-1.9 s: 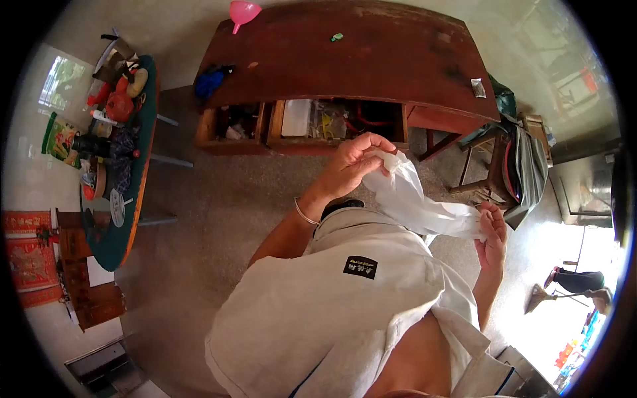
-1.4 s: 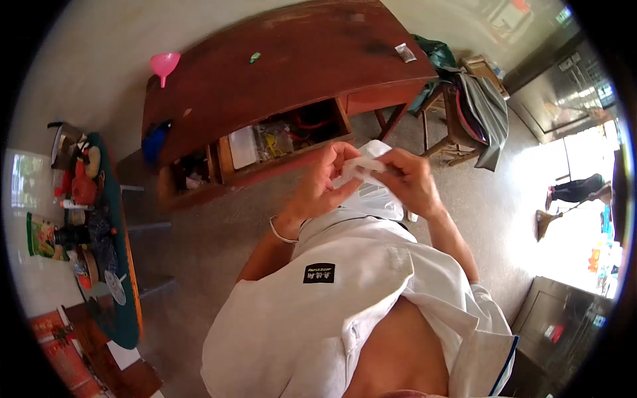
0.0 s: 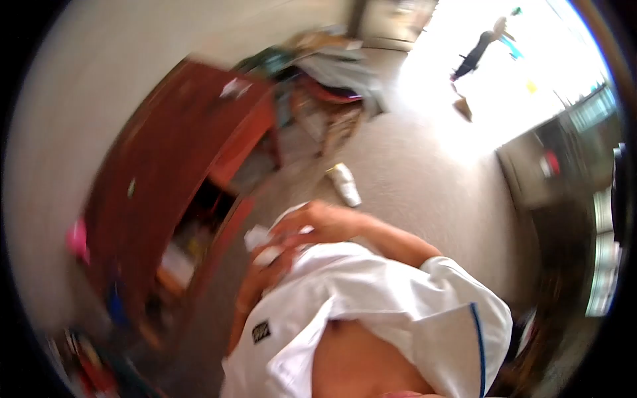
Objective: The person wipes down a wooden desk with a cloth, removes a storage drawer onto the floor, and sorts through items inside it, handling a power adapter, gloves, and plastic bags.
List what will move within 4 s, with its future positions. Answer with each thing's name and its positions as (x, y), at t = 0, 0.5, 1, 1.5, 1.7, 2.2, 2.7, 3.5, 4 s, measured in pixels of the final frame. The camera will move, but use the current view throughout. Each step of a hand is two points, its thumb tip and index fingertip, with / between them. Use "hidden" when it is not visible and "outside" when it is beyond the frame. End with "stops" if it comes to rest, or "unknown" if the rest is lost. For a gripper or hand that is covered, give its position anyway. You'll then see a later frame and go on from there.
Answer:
white plastic bag: (269, 242) (295, 228) (332, 229) (328, 231) (329, 229) (332, 204) (341, 218) (329, 216) (328, 208)
left hand: (291, 257)/(295, 256) (276, 218)/(277, 214) (299, 239)/(309, 236) (312, 227)/(307, 221) (314, 210)/(300, 204) (309, 252)/(297, 247) (334, 230)/(335, 221) (304, 209)/(304, 201) (325, 239)/(327, 235)
right hand: (291, 246)/(275, 235) (304, 228)/(305, 224) (299, 216)/(296, 216) (316, 209)/(312, 210) (325, 209)/(327, 206) (353, 177)/(360, 181) (333, 230)/(334, 221) (347, 224)/(348, 219) (321, 208)/(309, 211)

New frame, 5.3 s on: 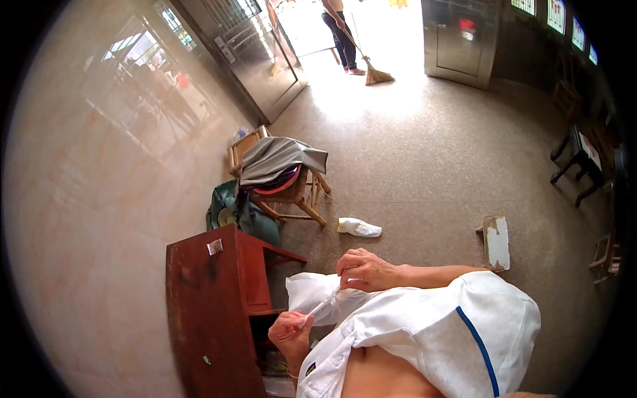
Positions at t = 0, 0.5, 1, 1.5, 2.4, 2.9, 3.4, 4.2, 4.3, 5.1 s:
white plastic bag: (318, 297) (334, 296) (340, 250) (316, 265) (262, 380) (273, 383) (280, 359) (268, 348) (271, 353) (271, 353)
left hand: (313, 317)/(302, 322) (336, 297)/(327, 290) (319, 285)/(327, 281) (318, 294)/(316, 274) outside/(268, 392) outside/(266, 393) (273, 375)/(269, 367) (268, 358)/(263, 363) (266, 362)/(261, 363) (341, 339)/(339, 338)
right hand: (345, 289)/(344, 284) (341, 305)/(328, 295) (363, 235)/(352, 234) (346, 266)/(336, 242) (333, 302)/(316, 294) (322, 309)/(311, 304) (319, 312)/(312, 309) (326, 306)/(318, 305) (325, 307)/(318, 306) (335, 329)/(332, 330)

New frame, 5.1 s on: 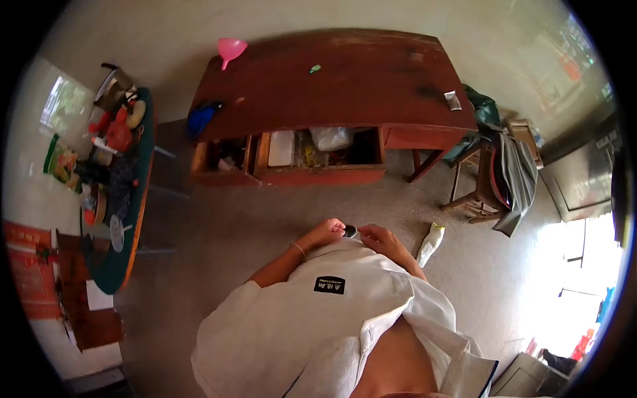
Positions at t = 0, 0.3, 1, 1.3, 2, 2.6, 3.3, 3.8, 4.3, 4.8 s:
wide wooden drawer: (320, 154) (320, 154) (320, 156) (318, 152) (320, 155) (323, 171) stops
blue and black cloth: (202, 116) (202, 116) (202, 116) (202, 116) (202, 116) (202, 116) (202, 116) (209, 115) (403, 103) (311, 105)
left hand: (344, 232)/(344, 228) (336, 217)/(335, 216) (304, 172)/(306, 172) (301, 168)/(297, 163) (284, 166)/(287, 171) (282, 182)/(288, 185) (247, 211)/(249, 213) (242, 223)/(245, 226) (242, 210)/(241, 212) (318, 70)/(320, 61)
right hand: (365, 238)/(362, 231) (354, 212)/(346, 209) (354, 160)/(351, 165) (352, 151)/(350, 156) (352, 154)/(348, 162) (353, 185)/(353, 187) (211, 126)/(204, 115) (204, 117)/(202, 108) (396, 98)/(405, 89) (307, 118)/(304, 107)

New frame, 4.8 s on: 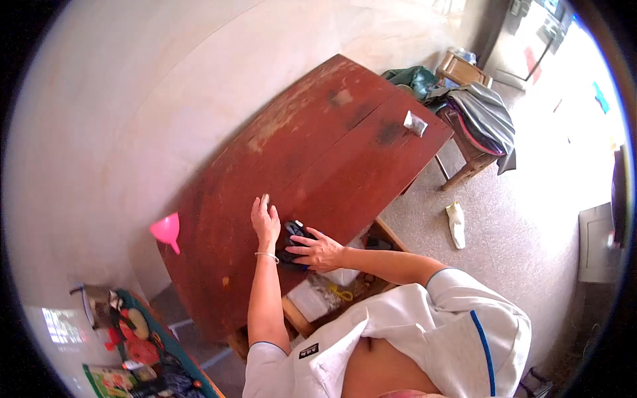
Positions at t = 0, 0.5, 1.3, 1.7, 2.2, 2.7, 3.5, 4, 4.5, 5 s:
blue and black cloth: (297, 246) (329, 102) (343, 99) (399, 117) (406, 206) (460, 282) (336, 168) stops
small clear packet: (415, 123) (415, 123) (420, 126) (333, 178) (290, 215) stops
narrow wooden drawer with yellow container: hidden hidden hidden hidden hidden hidden hidden (394, 196) (400, 212) (405, 227)
left hand: (271, 206)/(264, 194) (383, 165)/(380, 150) (420, 129)/(419, 116) (334, 178)/(335, 166) (295, 269)/(285, 259) (331, 305)/(334, 301) (422, 220)/(419, 214) (411, 136)/(411, 120) (402, 138)/(404, 123) (398, 139)/(402, 124)
right hand: (310, 269)/(297, 260) (327, 99)/(322, 90) (346, 97)/(350, 83) (405, 116)/(409, 102) (411, 212)/(419, 204) (455, 278)/(468, 274) (439, 179)/(434, 180) (419, 188)/(414, 188) (378, 166)/(372, 164) (413, 213)/(407, 213)

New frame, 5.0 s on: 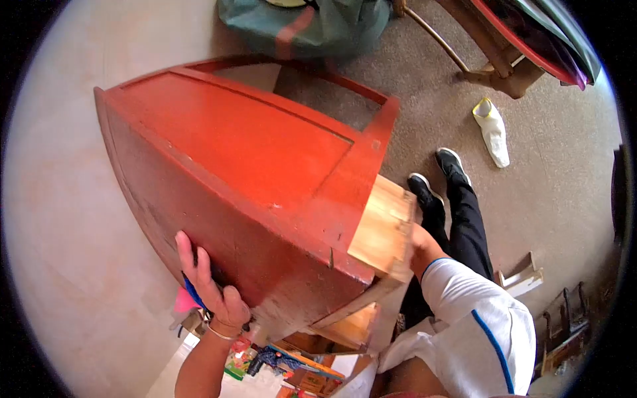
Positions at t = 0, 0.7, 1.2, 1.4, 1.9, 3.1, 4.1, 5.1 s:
narrow wooden drawer with yellow container: (383, 234) (329, 382) (346, 307) (349, 310) (369, 348) (374, 318) (395, 333) (401, 333)
left hand: (219, 282)/(200, 245) (259, 356)/(244, 356) (332, 308)/(351, 298) (348, 305)/(356, 297) (386, 347)/(389, 328) (348, 306)/(347, 297) (389, 319)/(366, 308) (404, 337)/(388, 325)
right hand: (396, 204)/(387, 201) (409, 290)/(409, 221) (395, 220)/(388, 181) (414, 239)/(403, 206) (468, 315)/(457, 286) (388, 242)/(387, 192) (465, 269)/(449, 238) (490, 292)/(483, 271)

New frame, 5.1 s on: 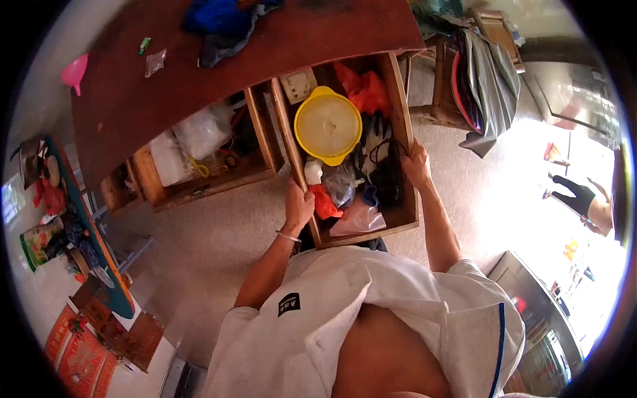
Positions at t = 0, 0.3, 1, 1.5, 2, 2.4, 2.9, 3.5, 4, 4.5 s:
narrow wooden drawer with yellow container: (344, 147) (348, 159) (399, 175) (398, 214) (400, 203) (407, 211) (414, 261) (422, 259) (431, 254) (425, 246)
left hand: (308, 190)/(297, 172) (316, 210)/(302, 192) (330, 169)/(340, 151) (358, 175)/(375, 170) (362, 173)/(377, 162) (358, 181)/(371, 170) (364, 248)/(371, 235) (374, 240)/(379, 232) (397, 251)/(398, 240) (392, 248)/(396, 235)
right hand: (405, 155)/(406, 137) (408, 178)/(411, 157) (413, 223)/(430, 213) (386, 256)/(400, 257) (380, 250)/(393, 248) (382, 257)/(395, 253) (399, 293)/(413, 287) (410, 293)/(422, 288) (440, 278)/(448, 267) (436, 269)/(442, 257)

